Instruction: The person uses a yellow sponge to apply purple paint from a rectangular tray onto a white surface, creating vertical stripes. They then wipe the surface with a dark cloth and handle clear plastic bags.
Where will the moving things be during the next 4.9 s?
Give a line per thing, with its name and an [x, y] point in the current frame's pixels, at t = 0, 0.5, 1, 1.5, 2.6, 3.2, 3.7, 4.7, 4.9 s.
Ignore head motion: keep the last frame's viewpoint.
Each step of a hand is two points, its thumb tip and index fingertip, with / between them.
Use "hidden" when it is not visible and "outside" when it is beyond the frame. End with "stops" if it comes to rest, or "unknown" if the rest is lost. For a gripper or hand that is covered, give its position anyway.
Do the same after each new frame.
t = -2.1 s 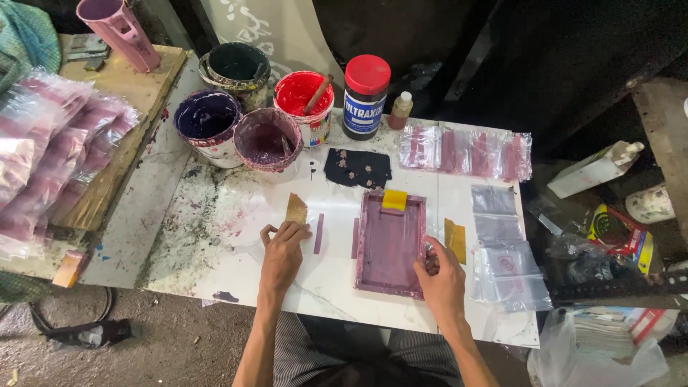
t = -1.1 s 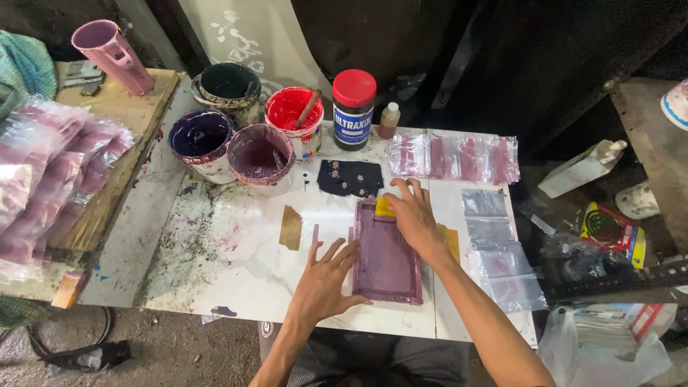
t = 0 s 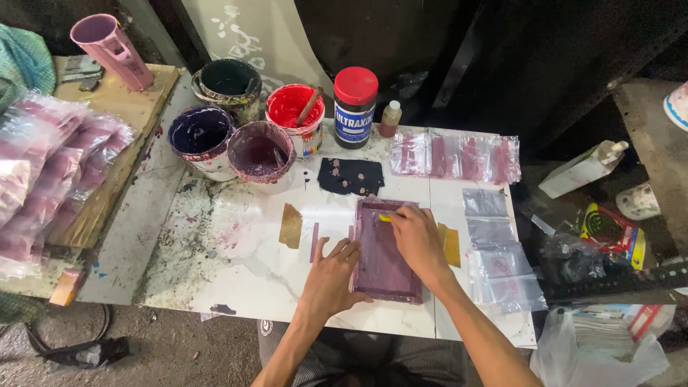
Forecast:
yellow sponge squeegee: [387, 217] [385, 244] [369, 223] [388, 248] [384, 233] [385, 280] [392, 214] [390, 206] [390, 205]
right hand: [395, 224]/[388, 219] [407, 258]/[386, 242] [379, 234]/[373, 220] [412, 256]/[384, 248] [393, 244]/[386, 232] [405, 292]/[381, 283] [393, 215]/[384, 210] [407, 209]/[397, 189] [432, 215]/[426, 203]

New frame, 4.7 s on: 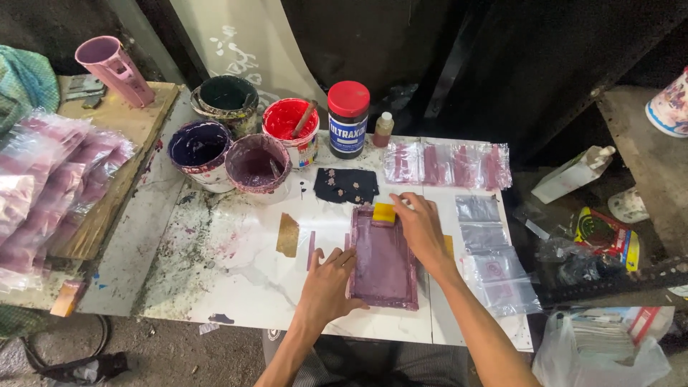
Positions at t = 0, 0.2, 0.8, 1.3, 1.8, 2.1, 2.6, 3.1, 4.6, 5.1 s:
purple rectangular screen-printing frame: [384, 258] [384, 258] [381, 255] [381, 256] [380, 256] [381, 256] [380, 256] [381, 256] [412, 256] [417, 258]
left hand: [369, 307]/[352, 264] [375, 303]/[354, 261] [326, 267]/[336, 257] stops
right hand: [401, 216]/[390, 196] [425, 221]/[418, 210] [409, 273]/[414, 251] [406, 275]/[413, 252] [406, 274]/[413, 251] [407, 276]/[413, 250] [407, 276]/[414, 249] [407, 275]/[414, 250] [436, 273]/[444, 250] [442, 276]/[451, 252]

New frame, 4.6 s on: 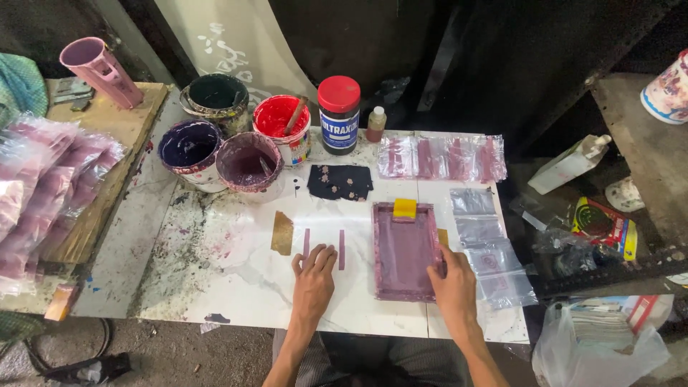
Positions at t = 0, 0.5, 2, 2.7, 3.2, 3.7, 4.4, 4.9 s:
left hand: [321, 265]/[335, 256] [321, 265]/[334, 256] [320, 265]/[334, 256] [320, 265]/[334, 256] [321, 265]/[334, 256] [318, 268]/[334, 255] [321, 267]/[336, 252] [406, 300]/[391, 255]
right hand: [432, 268]/[439, 245] [437, 271]/[446, 246] [439, 273]/[447, 249] [440, 272]/[447, 249] [441, 272]/[447, 248] [441, 271]/[446, 248] [439, 261]/[445, 245] [427, 214]/[413, 191]

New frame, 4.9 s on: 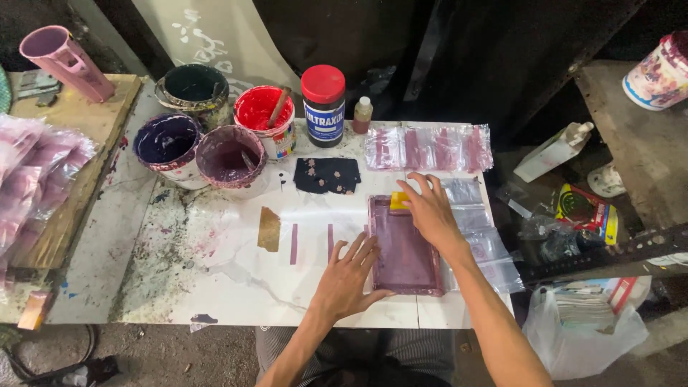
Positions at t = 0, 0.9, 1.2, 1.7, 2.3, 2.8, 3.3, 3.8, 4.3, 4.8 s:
yellow sponge squeegee: [400, 201] [404, 275] [400, 215] [396, 265] [389, 244] [405, 225] [405, 276] [394, 227] [394, 211] [401, 274]
right hand: [414, 206]/[400, 182] [421, 283]/[406, 273] [409, 221]/[399, 213] [407, 271]/[398, 265] [409, 254]/[392, 243] [414, 228]/[406, 223] [423, 287]/[406, 271] [403, 236]/[394, 226] [412, 216]/[396, 211] [417, 280]/[403, 271]

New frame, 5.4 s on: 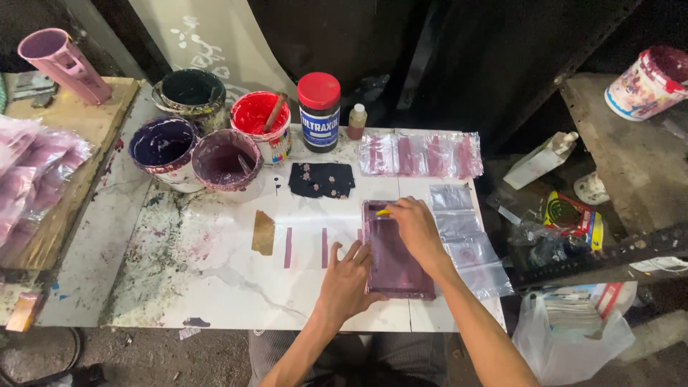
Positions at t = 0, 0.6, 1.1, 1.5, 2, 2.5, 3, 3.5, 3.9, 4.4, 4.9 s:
yellow sponge squeegee: [385, 212] [386, 255] [403, 253] [390, 226] [387, 215] [391, 259] [403, 246] [395, 210] [396, 205] stops
left hand: [388, 298]/[369, 256] [388, 297]/[372, 254] [386, 299]/[370, 258] [388, 298]/[371, 256] [386, 299]/[369, 258] [388, 298]/[371, 254] [386, 299]/[369, 258] [387, 299]/[370, 259] [387, 298]/[371, 255] [342, 273]/[349, 255] [343, 276]/[347, 262]
right hand: [393, 215]/[384, 210] [405, 262]/[389, 250] [418, 266]/[400, 257] [404, 233]/[390, 223] [401, 218]/[389, 213] [405, 268]/[392, 259] [413, 256]/[403, 240] [397, 214]/[393, 205] [408, 209]/[399, 195] [424, 270]/[431, 251] [423, 276]/[429, 250]

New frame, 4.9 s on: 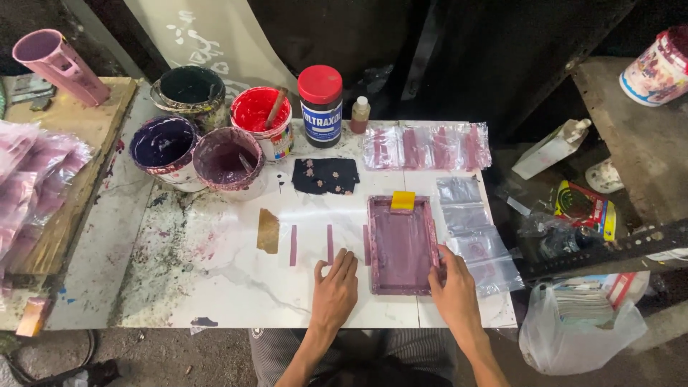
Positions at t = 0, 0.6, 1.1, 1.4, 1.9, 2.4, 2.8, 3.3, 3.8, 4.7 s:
purple rectangular screen-printing frame: [403, 244] [403, 244] [403, 244] [403, 244] [403, 244] [403, 244] [405, 243] [405, 242] [327, 243] [242, 252]
left hand: [350, 273]/[354, 259] [347, 276]/[356, 260] [346, 276]/[355, 261] [345, 277]/[356, 260] [346, 276]/[355, 261] [354, 274]/[363, 253] [373, 261]/[376, 244] [370, 253]/[375, 240] [281, 258]/[292, 247] [202, 252]/[211, 264]
right hand: [432, 272]/[438, 246] [432, 271]/[437, 245] [432, 272]/[437, 245] [432, 272]/[436, 246] [433, 271]/[437, 245] [435, 270]/[438, 243] [437, 269]/[443, 243] [437, 267]/[440, 244] [352, 278]/[351, 268] [264, 278]/[272, 257]

